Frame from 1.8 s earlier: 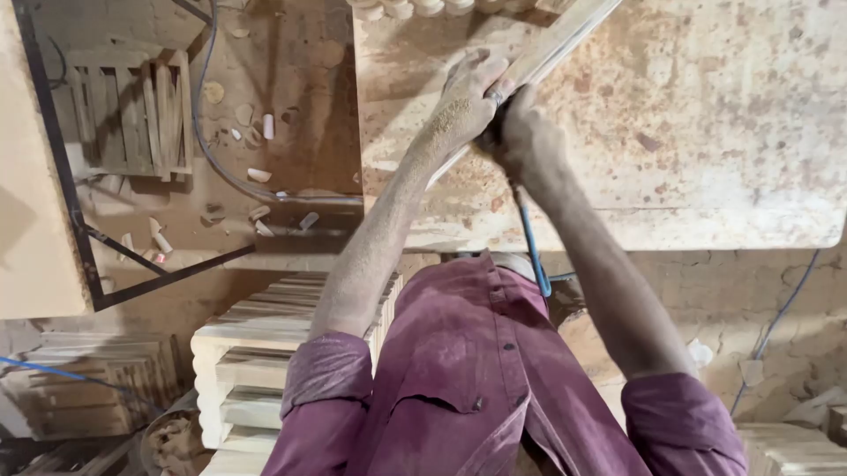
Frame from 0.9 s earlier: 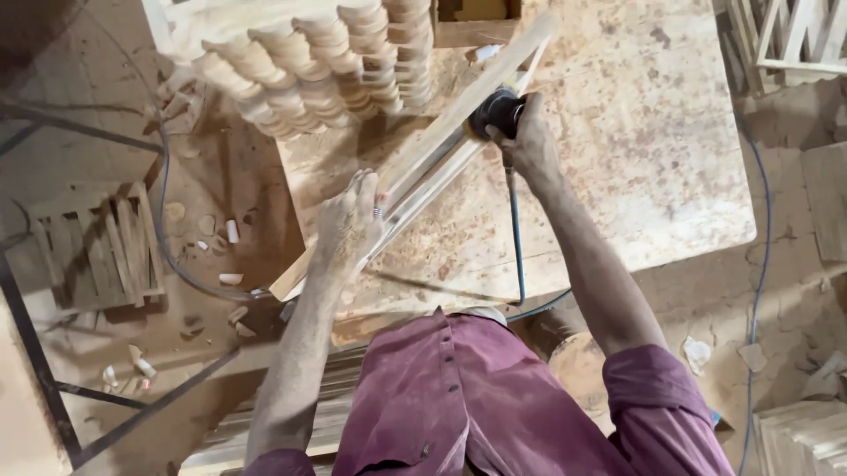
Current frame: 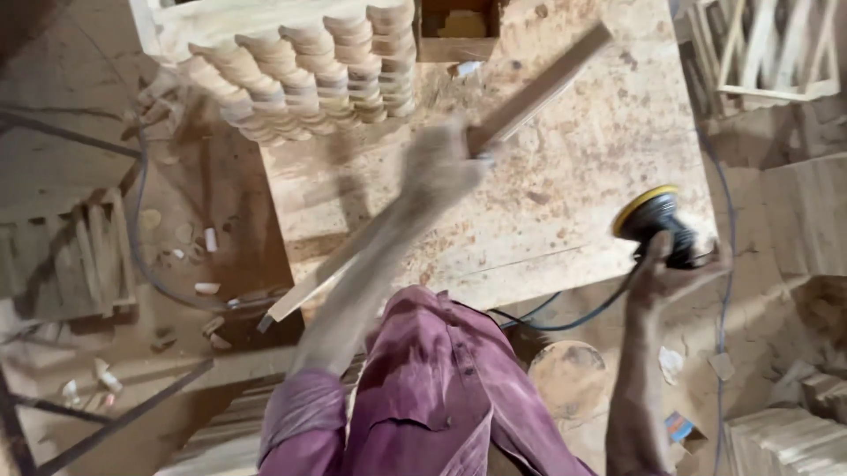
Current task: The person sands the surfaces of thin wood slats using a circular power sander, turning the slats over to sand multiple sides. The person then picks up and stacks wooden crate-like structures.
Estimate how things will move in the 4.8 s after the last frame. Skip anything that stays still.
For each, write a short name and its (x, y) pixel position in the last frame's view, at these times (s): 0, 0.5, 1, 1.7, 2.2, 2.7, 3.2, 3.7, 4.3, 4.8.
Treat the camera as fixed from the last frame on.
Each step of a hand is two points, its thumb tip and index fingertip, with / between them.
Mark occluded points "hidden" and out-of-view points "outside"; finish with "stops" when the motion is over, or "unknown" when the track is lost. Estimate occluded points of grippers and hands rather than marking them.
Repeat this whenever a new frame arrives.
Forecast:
slatted wooden frame panel: (457, 165) (464, 170) (470, 188) (460, 190) (465, 211) (454, 182) (437, 184) (461, 176) (475, 178) (461, 163)
black and yellow circular power sander: (658, 227) (725, 70) (677, 43) (607, 67) (482, 153) (511, 106) (382, 189) (321, 244) (329, 266) (336, 255)
left hand: (481, 158)/(469, 141) (371, 229)/(347, 199) (390, 249)/(371, 225) (393, 254)/(375, 228) (404, 265)/(385, 240) (381, 258)/(362, 236) (380, 262)/(364, 234) (400, 260)/(389, 241) (414, 255)/(398, 235) (390, 257)/(371, 216)
right hand: (659, 234)/(705, 239) (745, 64)/(829, 15) (677, 10)/outside (608, 42)/(628, 19) (480, 135)/(493, 116) (496, 84)/(515, 64) (373, 181)/(384, 159) (314, 242)/(331, 227) (329, 270)/(340, 250) (359, 256)/(326, 247)

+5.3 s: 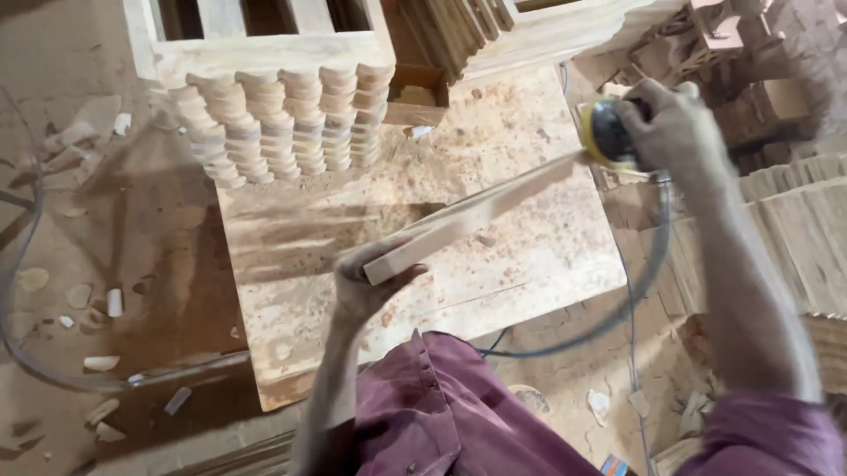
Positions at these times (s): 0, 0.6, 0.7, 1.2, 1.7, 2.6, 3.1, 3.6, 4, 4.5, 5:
slatted wooden frame panel: (479, 212) (491, 222) (486, 209) (464, 203) (374, 163) (381, 216) (386, 213) (377, 219) (384, 223) (393, 197) (404, 196)
black and yellow circular power sander: (615, 132) (403, 286) (414, 280) (674, 210) (626, 311) (494, 122) (465, 123) (440, 151) (360, 199) (421, 171) (510, 125)
left hand: (424, 270)/(405, 233) (410, 278)/(297, 246) (407, 272)/(296, 242) (453, 237)/(375, 189) (554, 143)/(544, 127) (257, 290)/(274, 289) (270, 290)/(265, 287) (268, 292)/(283, 288) (266, 290)/(283, 289) (257, 283)/(270, 280) (266, 291)/(272, 287)
right hand: (621, 109)/(630, 100) (407, 288)/(388, 274) (415, 283)/(401, 271) (675, 204)/(730, 181) (631, 310)/(688, 302) (494, 107)/(508, 91) (468, 110)/(480, 92) (437, 129)/(443, 122) (346, 183)/(359, 179) (420, 152)/(431, 151) (510, 99)/(515, 95)

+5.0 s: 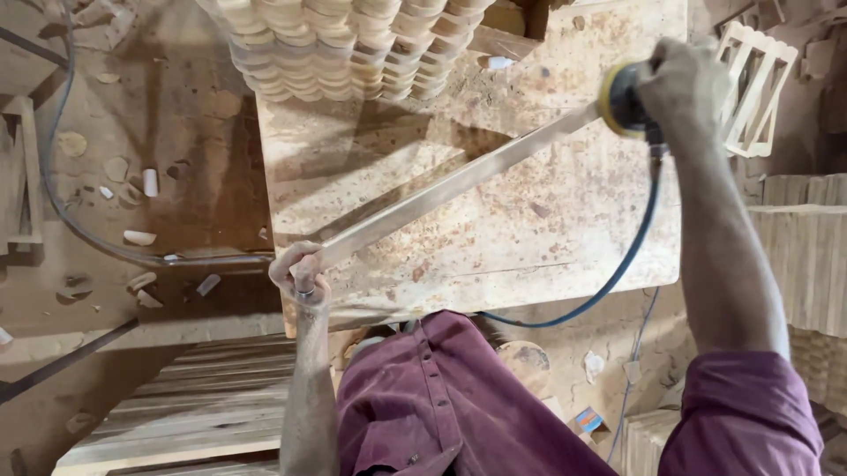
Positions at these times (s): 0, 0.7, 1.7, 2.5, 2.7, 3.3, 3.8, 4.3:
slatted wooden frame panel: (476, 172) (447, 196) (451, 186) (438, 184) (444, 176) (440, 214) (457, 227) (450, 217)
black and yellow circular power sander: (630, 100) (514, 146) (358, 235) (288, 270) (332, 268) (635, 105) (340, 317) (567, 196)
left hand: (304, 256)/(311, 250) (303, 255)/(320, 254) (292, 243)/(332, 246) (306, 239)/(326, 236) (304, 252)/(310, 240) (296, 295)/(334, 286) (306, 314)/(333, 301) (286, 285)/(319, 264)
right hand: (645, 67)/(653, 61) (518, 131)/(531, 123) (349, 220)/(363, 198) (308, 259)/(315, 253) (332, 275)/(317, 264) (624, 78)/(633, 69) (340, 310)/(360, 303) (560, 215)/(609, 157)

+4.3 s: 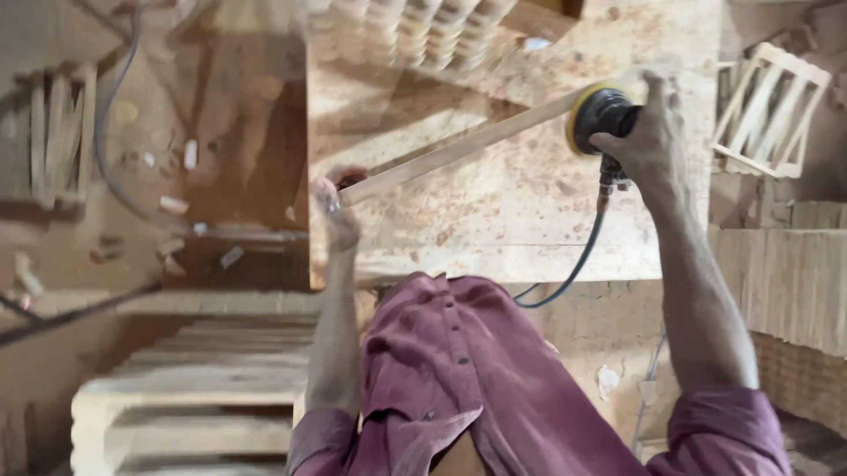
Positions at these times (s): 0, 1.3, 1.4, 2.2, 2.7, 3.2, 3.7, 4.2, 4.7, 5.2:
slatted wooden frame panel: (490, 135) (522, 109) (533, 106) (481, 130) (448, 133) (451, 139) (478, 126) (507, 104) (517, 106) (499, 120)
black and yellow circular power sander: (602, 122) (580, 104) (584, 98) (531, 127) (427, 171) (399, 191) (553, 102) (490, 163) (515, 127) (480, 151)
left hand: (334, 180)/(362, 176) (433, 169)/(400, 162) (431, 170)/(399, 161) (423, 159)/(413, 148) (413, 147)/(406, 138) (400, 147)/(397, 144) (407, 157)/(396, 150) (422, 176)/(401, 160) (428, 180)/(403, 169) (428, 177)/(400, 171)
right hand: (594, 141)/(644, 81) (578, 100)/(614, 85) (578, 97)/(616, 78) (523, 131)/(551, 117) (419, 175)/(451, 155) (378, 200)/(412, 182) (540, 117)/(579, 101) (485, 162)/(512, 154) (505, 126)/(532, 120) (461, 151)/(488, 143)

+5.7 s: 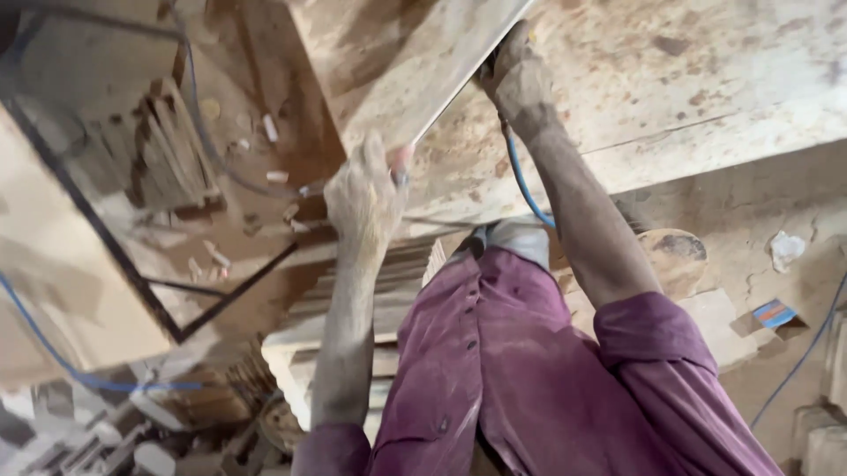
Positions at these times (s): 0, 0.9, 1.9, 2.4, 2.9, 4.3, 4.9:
slatted wooden frame panel: (450, 66) (415, 22) outside (446, 16) (417, 58) outside (447, 142)
black and yellow circular power sander: (492, 63) (452, 51) outside (486, 67) (481, 74) outside (596, 159)
left hand: (407, 148)/(375, 138) (322, 66)/(299, 81) (360, 94)/(334, 105) (369, 104)/(342, 111) (380, 111)/(352, 121) (368, 39)/(354, 38) (423, 192)/(404, 168)
right hand: (475, 66)/(511, 36) (459, 77)/(482, 40) outside (464, 71)/(495, 45) (458, 82)/(488, 52) (552, 19)/outside (593, 181)/(609, 145)

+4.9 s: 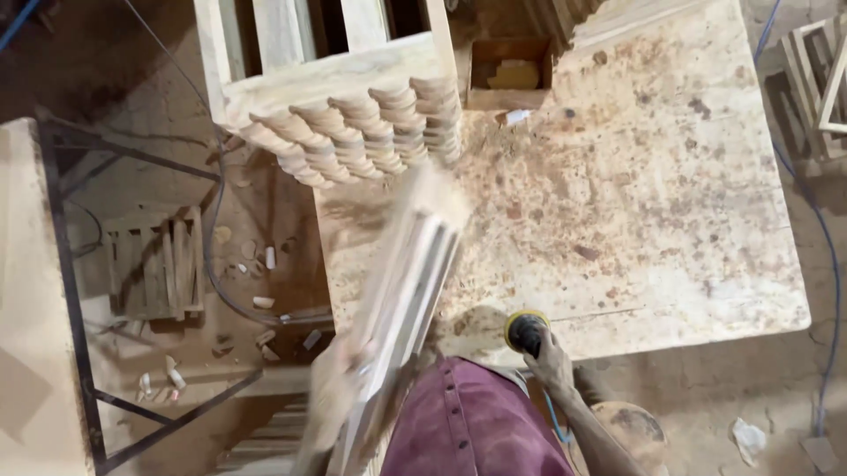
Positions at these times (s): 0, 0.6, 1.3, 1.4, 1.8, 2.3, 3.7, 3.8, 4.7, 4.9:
slatted wooden frame panel: (397, 311) (278, 292) (497, 199) (490, 199) (485, 198) (452, 227) (475, 200) (474, 201) (448, 238) (448, 235)
black and yellow circular power sander: (527, 333) (545, 305) (504, 230) (499, 228) (516, 208) (494, 231) (552, 195) (549, 181) (422, 282) (425, 282)
left hand: (372, 347)/(362, 325) (292, 265)/(299, 255) (462, 257)/(425, 237) (449, 256)/(421, 249) (441, 249)/(416, 244) (440, 244)/(413, 240) (432, 251)/(412, 245) (440, 255)/(418, 253) (431, 228)/(425, 253) (434, 248)/(423, 252)
right hand: (525, 351)/(537, 324) (545, 324)/(558, 301) (499, 242)/(517, 219) (493, 234)/(509, 212) (517, 194)/(511, 195) (470, 237)/(491, 225) (545, 208)/(577, 188) (546, 190)/(574, 171) (412, 285)/(426, 272) (414, 297)/(435, 271)

